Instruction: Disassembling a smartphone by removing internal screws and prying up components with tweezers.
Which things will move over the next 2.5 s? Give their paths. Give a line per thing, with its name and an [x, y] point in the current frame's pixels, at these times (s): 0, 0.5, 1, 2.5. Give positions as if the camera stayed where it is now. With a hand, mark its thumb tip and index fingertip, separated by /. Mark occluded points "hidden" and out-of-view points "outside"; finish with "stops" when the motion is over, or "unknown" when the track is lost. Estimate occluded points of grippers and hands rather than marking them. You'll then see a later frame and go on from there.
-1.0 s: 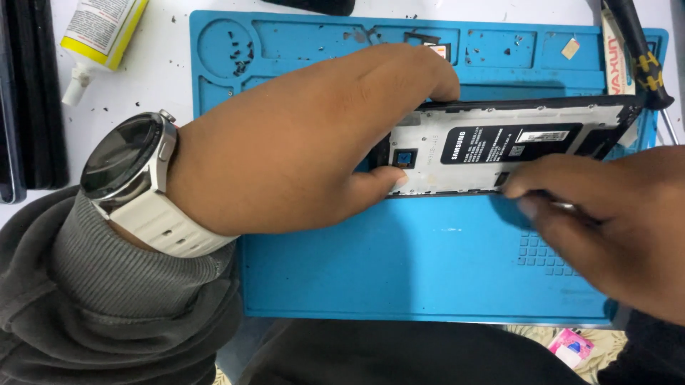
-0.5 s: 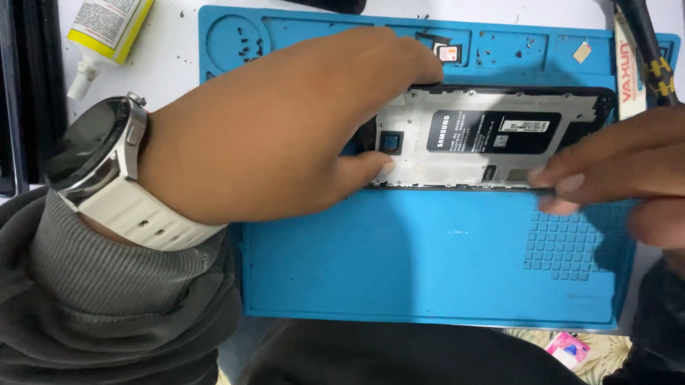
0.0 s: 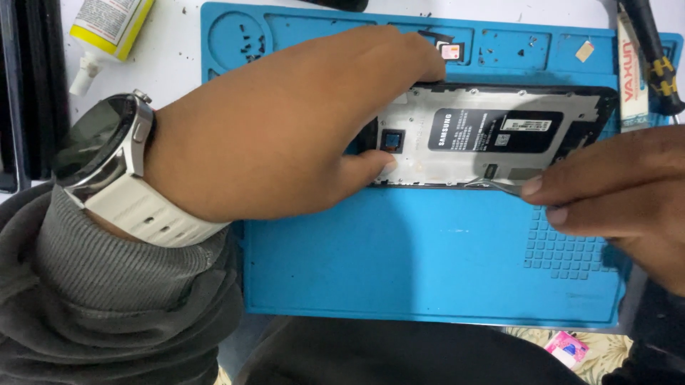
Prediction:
opened Samsung smartphone: [483, 136] [486, 135] [485, 135] [478, 150]
curved metal tweezers: [514, 190] [489, 191] [515, 205] [577, 188]
left hand: [385, 167]/[436, 73] [384, 166]/[435, 74] [384, 167]/[432, 74] [377, 175]/[409, 119]
right hand: [583, 252]/[555, 225] [587, 270]/[522, 224] [574, 277]/[524, 219] [555, 204]/[513, 183]

